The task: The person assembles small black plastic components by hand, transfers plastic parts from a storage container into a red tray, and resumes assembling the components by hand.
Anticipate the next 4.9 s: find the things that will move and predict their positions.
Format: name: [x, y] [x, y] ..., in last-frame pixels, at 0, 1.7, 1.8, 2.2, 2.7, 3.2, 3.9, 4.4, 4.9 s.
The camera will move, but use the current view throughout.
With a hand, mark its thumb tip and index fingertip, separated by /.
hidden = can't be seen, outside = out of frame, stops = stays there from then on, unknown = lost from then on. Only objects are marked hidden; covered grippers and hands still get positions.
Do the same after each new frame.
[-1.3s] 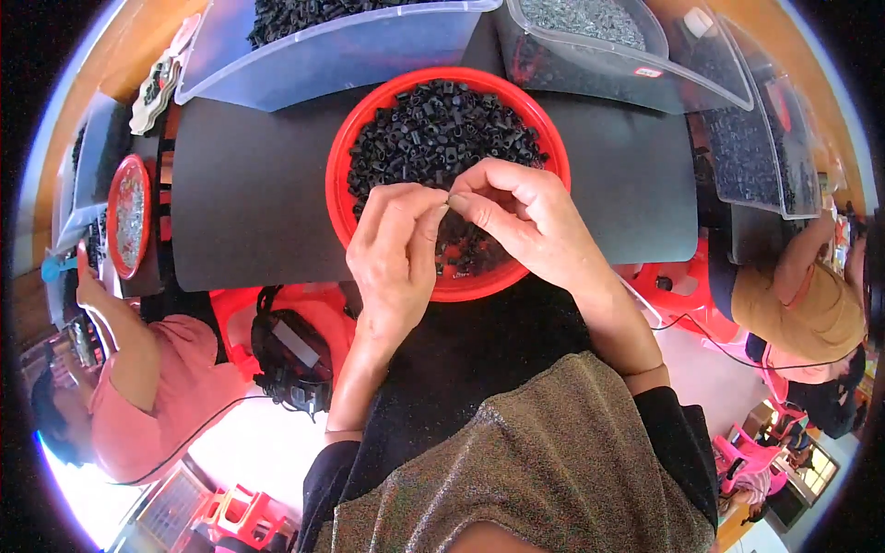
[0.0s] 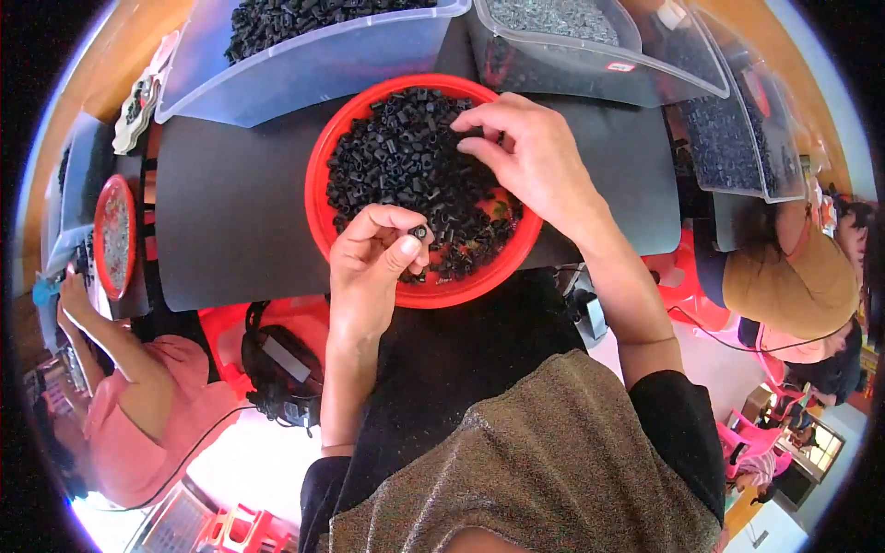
small black plastic housing: [419, 232] [415, 220] [416, 220] [412, 217] hidden hidden hidden [417, 216] [423, 211]
small black plastic insert: hidden hidden hidden hidden hidden hidden [453, 148] [443, 176] [424, 204]
right hand: [469, 145]/[467, 126] [460, 128]/[458, 117] [469, 145]/[466, 135] [500, 154]/[496, 142] [468, 153]/[467, 141] [453, 154]/[447, 140] [466, 147]/[454, 137] [455, 174]/[435, 138] [440, 202]/[401, 180]

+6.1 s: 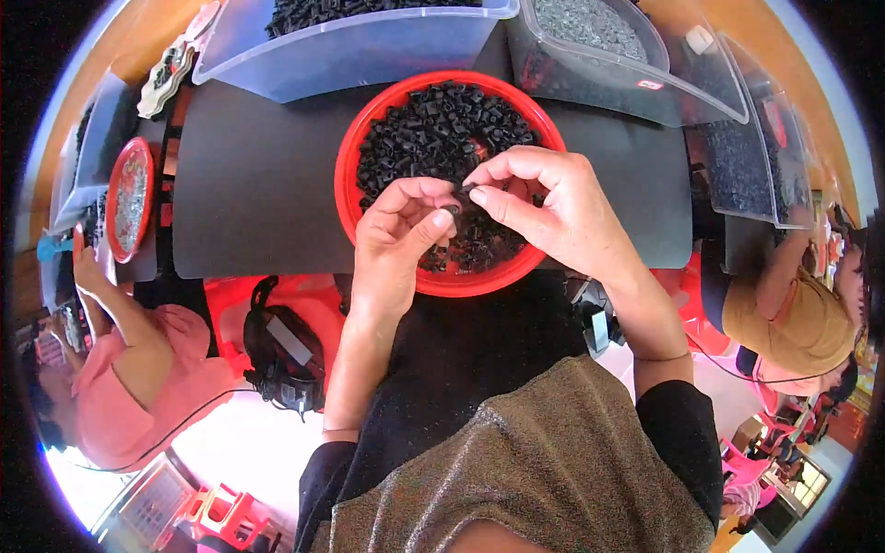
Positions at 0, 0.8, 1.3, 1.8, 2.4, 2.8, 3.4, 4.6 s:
small black plastic housing: [452, 210] [451, 208] [456, 212] [463, 215] [479, 237] hidden hidden hidden
small black plastic insert: [466, 192] [462, 204] [464, 210] [468, 212] hidden hidden hidden hidden
left hand: [445, 210]/[443, 192] [447, 214]/[445, 200] [449, 218]/[446, 208] [453, 222]/[453, 213] [474, 237]/[471, 231] [374, 55]/[364, 42] [432, 116]/[427, 106] [422, 180]/[422, 163]
right hand: [478, 199]/[476, 189] [468, 209]/[462, 206] [472, 214]/[469, 214] [473, 216]/[472, 217] [485, 236]/[491, 237] [507, 211]/[517, 215] [533, 157]/[535, 144] [554, 181]/[557, 176]

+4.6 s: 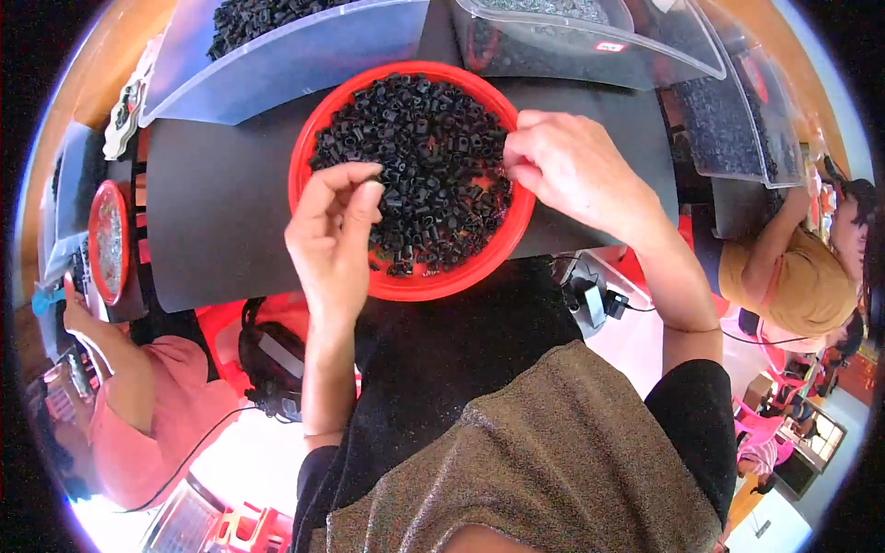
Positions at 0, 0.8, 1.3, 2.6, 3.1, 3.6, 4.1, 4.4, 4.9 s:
small black plastic housing: hidden hidden hidden hidden [425, 183] [442, 190] [432, 193] [435, 203] [414, 211]
small metal spring: hidden hidden hidden [445, 159] [433, 178] [448, 187] [458, 177] [447, 197] [420, 211]
left hand: [372, 185]/[371, 168] [408, 202]/[408, 189] [474, 189]/[469, 179] [408, 178]/[419, 164] [417, 187]/[424, 164] [425, 195]/[430, 189] [424, 198]/[426, 171] [422, 209]/[423, 196] [407, 211]/[413, 187]
right hand: [518, 164]/[521, 159] [497, 181]/[504, 166] [498, 180]/[488, 154] [466, 167]/[466, 154] [449, 183]/[445, 180] [465, 192]/[456, 175] [476, 187]/[467, 174] [464, 207]/[458, 192] [439, 220]/[433, 206]

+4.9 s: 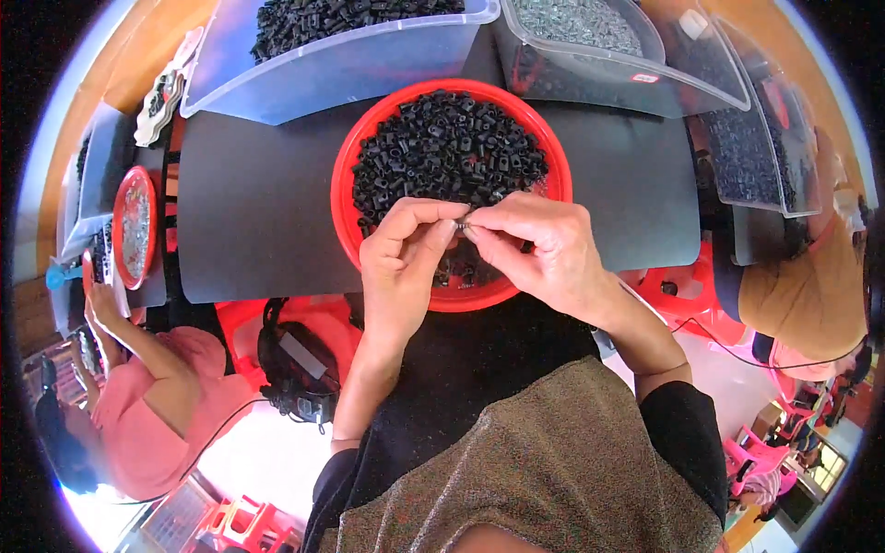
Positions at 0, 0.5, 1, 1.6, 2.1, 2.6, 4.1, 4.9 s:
left hand: [448, 224]/[456, 202] [446, 229]/[449, 195] [451, 234]/[450, 198] [442, 236]/[442, 221] [438, 236]/[439, 223] [437, 233]/[437, 222] [430, 228]/[432, 220] [439, 222]/[446, 204]
right hand: [479, 235]/[475, 222] [481, 228]/[480, 213] [476, 233]/[479, 219] [474, 189]/[469, 178] [457, 158]/[461, 148] [452, 157]/[452, 148] [460, 164]/[460, 153] [471, 227]/[451, 212]

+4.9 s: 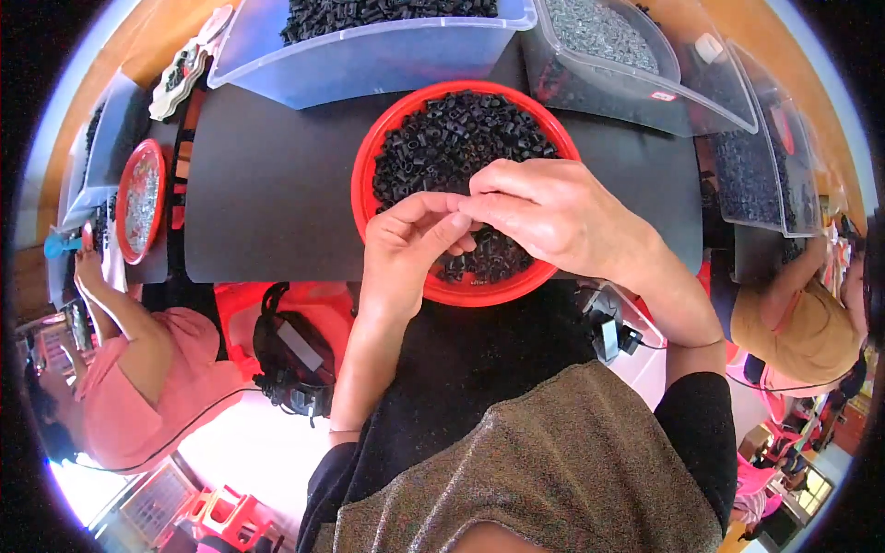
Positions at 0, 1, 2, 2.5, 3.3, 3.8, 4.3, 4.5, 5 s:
small black plastic housing: hidden [467, 213] [473, 222] [480, 231] [490, 257] [484, 245] [486, 238] stops
left hand: [459, 216]/[466, 200] [463, 218]/[464, 197] [463, 227]/[462, 216] [466, 238]/[465, 230] [477, 258]/[476, 251] [473, 250]/[468, 240] [470, 242]/[473, 233] stops
right hand: [493, 222]/[475, 206] [492, 219]/[495, 212] [487, 230]/[488, 225] [493, 234]/[485, 231] [500, 257]/[497, 254] [495, 245]/[495, 248] [499, 236]/[498, 245] [501, 237]/[496, 245] [494, 233]/[492, 242]

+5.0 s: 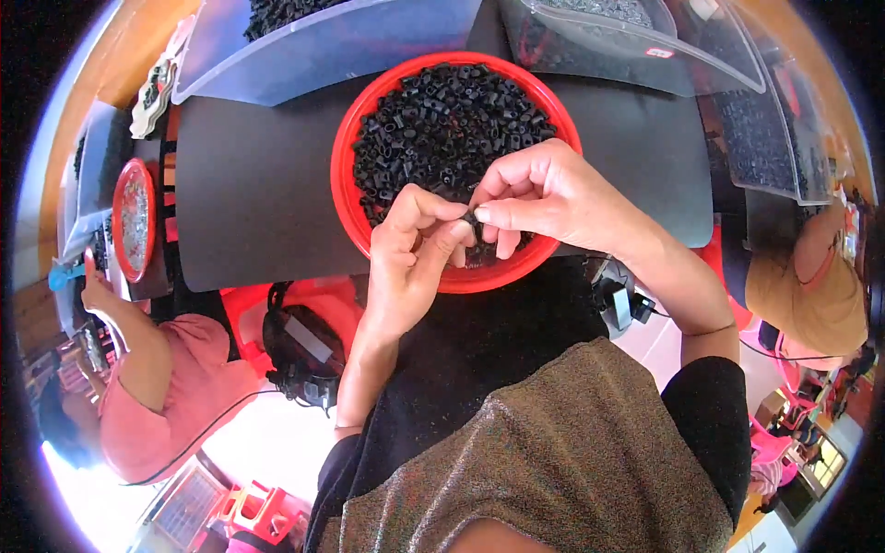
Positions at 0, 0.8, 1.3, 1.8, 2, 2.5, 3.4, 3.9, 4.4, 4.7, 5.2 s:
small black plastic housing: [472, 218] [474, 218] [487, 229] hidden hidden hidden hidden hidden hidden hidden hidden
small metal spring: hidden hidden hidden hidden hidden hidden [485, 177] [503, 165] [524, 165] [514, 179] [468, 187]
left hand: [458, 224]/[455, 216] [456, 223]/[462, 218] [475, 228]/[476, 221] outside [414, 130]/[412, 118] [463, 193]/[462, 180] [472, 183]/[468, 176] [479, 192]/[483, 184] [479, 213]/[492, 198] [465, 193]/[467, 177] [455, 207]/[453, 188]
right hand: [483, 215]/[482, 224] [484, 223]/[489, 229] [488, 225]/[493, 221] [532, 172]/[534, 175] [555, 175]/[556, 177] [541, 188]/[544, 189] [519, 182]/[512, 158] [520, 163]/[516, 149] [537, 168]/[535, 154] [527, 175]/[520, 166] [483, 190]/[482, 179]

